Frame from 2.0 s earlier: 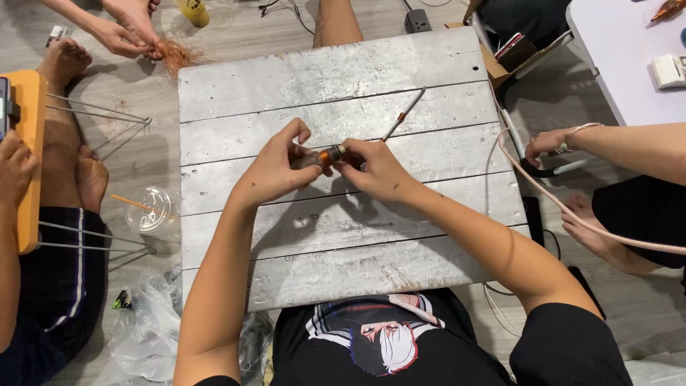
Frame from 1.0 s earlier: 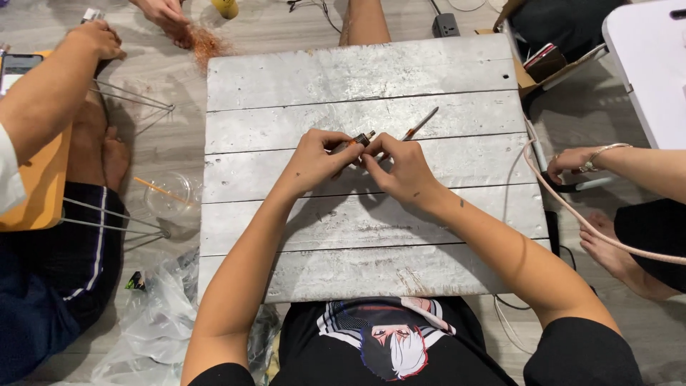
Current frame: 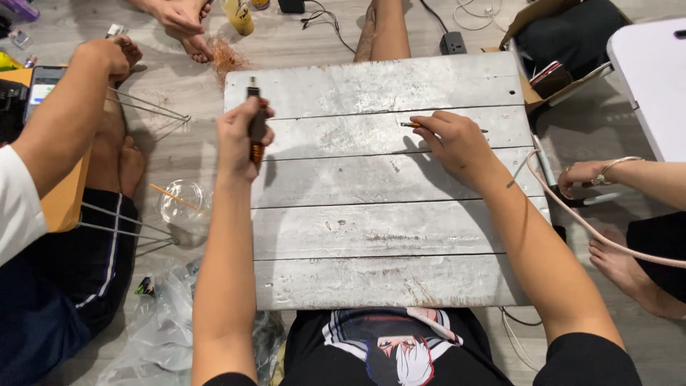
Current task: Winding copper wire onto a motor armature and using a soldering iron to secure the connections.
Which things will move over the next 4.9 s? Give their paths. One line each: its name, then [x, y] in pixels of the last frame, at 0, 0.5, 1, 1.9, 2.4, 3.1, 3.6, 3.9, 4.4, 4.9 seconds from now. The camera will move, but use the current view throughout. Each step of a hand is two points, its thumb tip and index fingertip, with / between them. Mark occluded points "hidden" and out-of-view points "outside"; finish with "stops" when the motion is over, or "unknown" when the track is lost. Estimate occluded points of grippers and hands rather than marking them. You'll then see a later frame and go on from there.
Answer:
motor armature with copper windings: [256, 124] [193, 116] [204, 116] [329, 148] [337, 172] [330, 157] [337, 161] [327, 154] [341, 168] [324, 154]
thin metal rod wrapped with copper wire: [444, 128] [486, 109] [480, 109] [445, 117] stops
left hand: [255, 98]/[267, 104] [174, 88]/[189, 92] [189, 92]/[203, 94] [347, 152]/[348, 142] [346, 182]/[344, 156] [340, 163]/[329, 138] [351, 171]/[339, 149] [337, 162]/[326, 139] [355, 179]/[338, 156] [335, 160]/[322, 135]
right hand: [416, 127]/[413, 122] [468, 99]/[469, 101] [463, 104]/[452, 98] [353, 161]/[354, 161] [364, 157]/[361, 155] [357, 160]/[352, 160] [358, 159]/[358, 159] [355, 170]/[357, 170] [358, 162]/[359, 158] [358, 166]/[358, 166]

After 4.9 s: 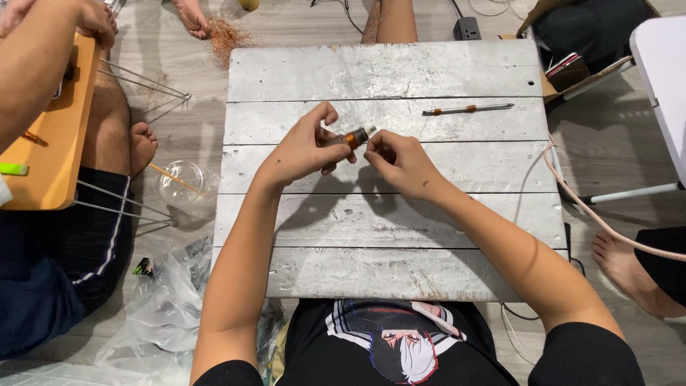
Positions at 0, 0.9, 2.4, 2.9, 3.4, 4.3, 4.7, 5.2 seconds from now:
motor armature with copper windings: [336, 145] [342, 142] [348, 145] [351, 151] [355, 153] [307, 123] [239, 103] [234, 102]
thin metal rod wrapped with copper wire: [468, 109] [468, 109] [468, 109] [468, 109] [468, 109] [454, 135] [454, 113] [474, 113]
left hand: [347, 151]/[334, 125] [353, 147]/[339, 124] [366, 146]/[346, 129] [364, 159]/[355, 130] [373, 160]/[361, 145] [313, 99]/[323, 98] [233, 77]/[247, 75] [223, 80]/[237, 76]
right hand: [369, 158]/[369, 158] [373, 160]/[373, 156] [374, 155]/[376, 152] [378, 151]/[377, 145] [383, 155]/[381, 149] [391, 131]/[389, 129] [422, 110]/[416, 105] [443, 99]/[439, 91]

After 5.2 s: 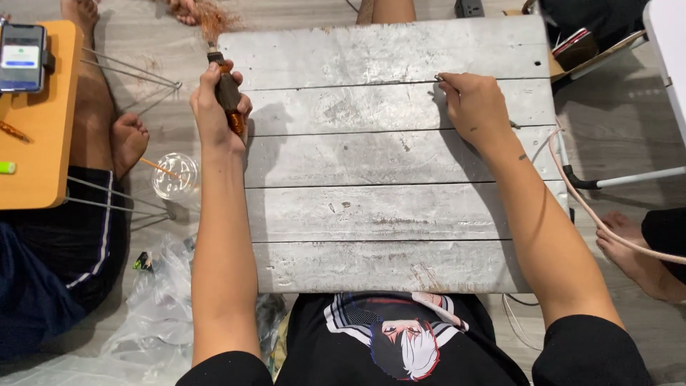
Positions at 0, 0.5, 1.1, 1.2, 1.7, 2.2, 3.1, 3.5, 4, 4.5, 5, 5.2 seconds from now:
motor armature with copper windings: [226, 91] [257, 101] [335, 125] [342, 130] [357, 157] [344, 149] [346, 148] [359, 168] [341, 142] [359, 166] [347, 137] [349, 138]
left hand: [213, 67]/[228, 64] [258, 77]/[270, 77] [354, 125]/[364, 116] [359, 136]/[372, 118] [370, 167]/[356, 139] [352, 153]/[344, 123] [355, 153]/[345, 122] [368, 178]/[359, 154] [353, 150]/[340, 122] [369, 178]/[361, 148] [360, 145]/[361, 132] [368, 142]/[367, 138]
right hand: [446, 86]/[441, 78] [444, 100]/[438, 80] [374, 136]/[373, 138] [374, 137]/[376, 140] [377, 145]/[375, 140] [375, 155]/[374, 158] [375, 161]/[370, 158] [381, 148]/[379, 145] [375, 160]/[373, 154] [379, 149]/[379, 146] stops

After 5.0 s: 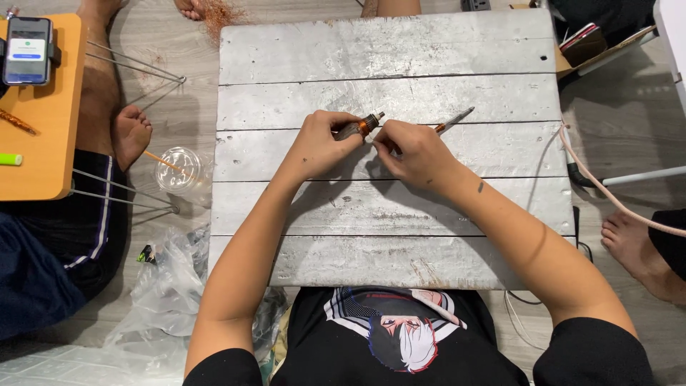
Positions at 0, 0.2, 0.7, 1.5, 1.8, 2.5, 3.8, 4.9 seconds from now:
motor armature with copper windings: [347, 131] [350, 131] [315, 108] [228, 87] [199, 84] [183, 82] [337, 134] [338, 133]
thin metal rod wrapped with copper wire: [442, 127] [442, 127] [430, 118] [479, 90] [494, 81] [521, 80] [484, 91] [484, 91]
left hand: [360, 138]/[362, 125] [369, 136]/[368, 132] [326, 93]/[332, 91] [216, 65]/[231, 64] [180, 62]/[196, 56] [161, 61]/[180, 55] [347, 138]/[361, 126] [348, 131]/[336, 111]
right hand: [379, 145]/[379, 142] [379, 144]/[379, 140] [398, 113]/[395, 107] [444, 90]/[440, 80] [461, 79]/[456, 71] [489, 65]/[487, 67] [365, 142]/[364, 140] [367, 147]/[367, 148]

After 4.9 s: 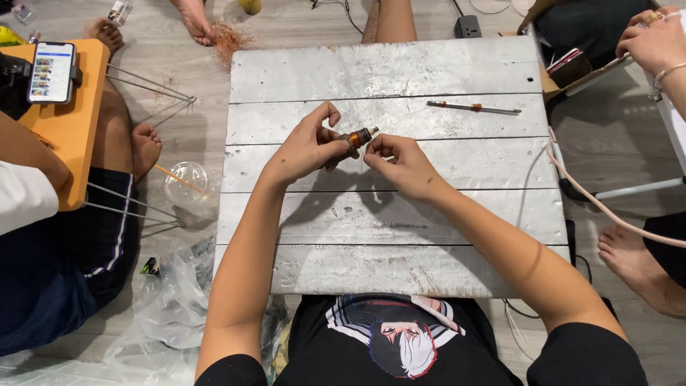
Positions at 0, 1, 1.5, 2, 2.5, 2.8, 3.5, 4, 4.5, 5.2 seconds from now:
motor armature with copper windings: [340, 146] [337, 148] [353, 165] [344, 154] [354, 162] [341, 147] [356, 171] [353, 152] [341, 141] [294, 114]
thin metal rod wrapped with copper wire: [474, 108] [474, 108] [474, 108] [474, 108] [474, 108] [474, 108] [474, 108] [474, 108] [426, 130] [437, 120]
left hand: [349, 144]/[338, 126] [349, 145]/[336, 124] [361, 164]/[356, 145] [353, 151]/[346, 131] [362, 155]/[353, 138] [352, 137]/[343, 121] [366, 171]/[362, 157] [367, 145]/[368, 156] [350, 122]/[358, 129] [288, 90]/[302, 89]
right hand: [366, 159]/[366, 160] [369, 160]/[369, 159] [373, 151]/[375, 148] [372, 160]/[370, 157] [374, 152]/[374, 150] [370, 157]/[373, 155] [375, 153]/[376, 151] [372, 155]/[376, 153] [380, 137]/[380, 134] [407, 117]/[400, 108]

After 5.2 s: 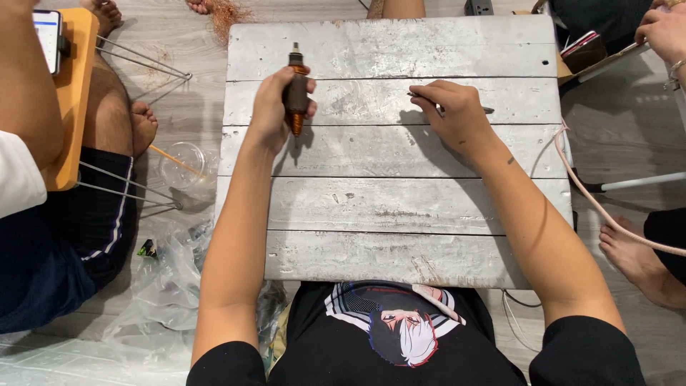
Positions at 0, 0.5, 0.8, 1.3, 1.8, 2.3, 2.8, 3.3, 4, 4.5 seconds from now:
motor armature with copper windings: [297, 94] [278, 87] [246, 80] [178, 73] [162, 78] [145, 79] [286, 95] [351, 116] [368, 144] [359, 127]
thin metal rod wrapped with copper wire: [450, 102] [446, 107] [464, 95] [496, 81] [520, 73] [524, 73] stops
left hand: [291, 69]/[306, 68] [266, 65]/[284, 62] [233, 59]/[247, 53] [156, 62]/[168, 48] [138, 67]/[152, 55] [120, 71]/[130, 56] [289, 72]/[305, 72] [363, 105]/[370, 118] [374, 153]/[373, 127] [368, 132]/[354, 99]
right hand: [415, 100]/[409, 90] [413, 106]/[408, 97] [431, 96]/[427, 85] [462, 81]/[458, 75] [485, 71]/[484, 64] [502, 65]/[493, 61] [428, 86]/[423, 62] [382, 128]/[383, 127] [392, 130]/[392, 127] [391, 130]/[390, 132]

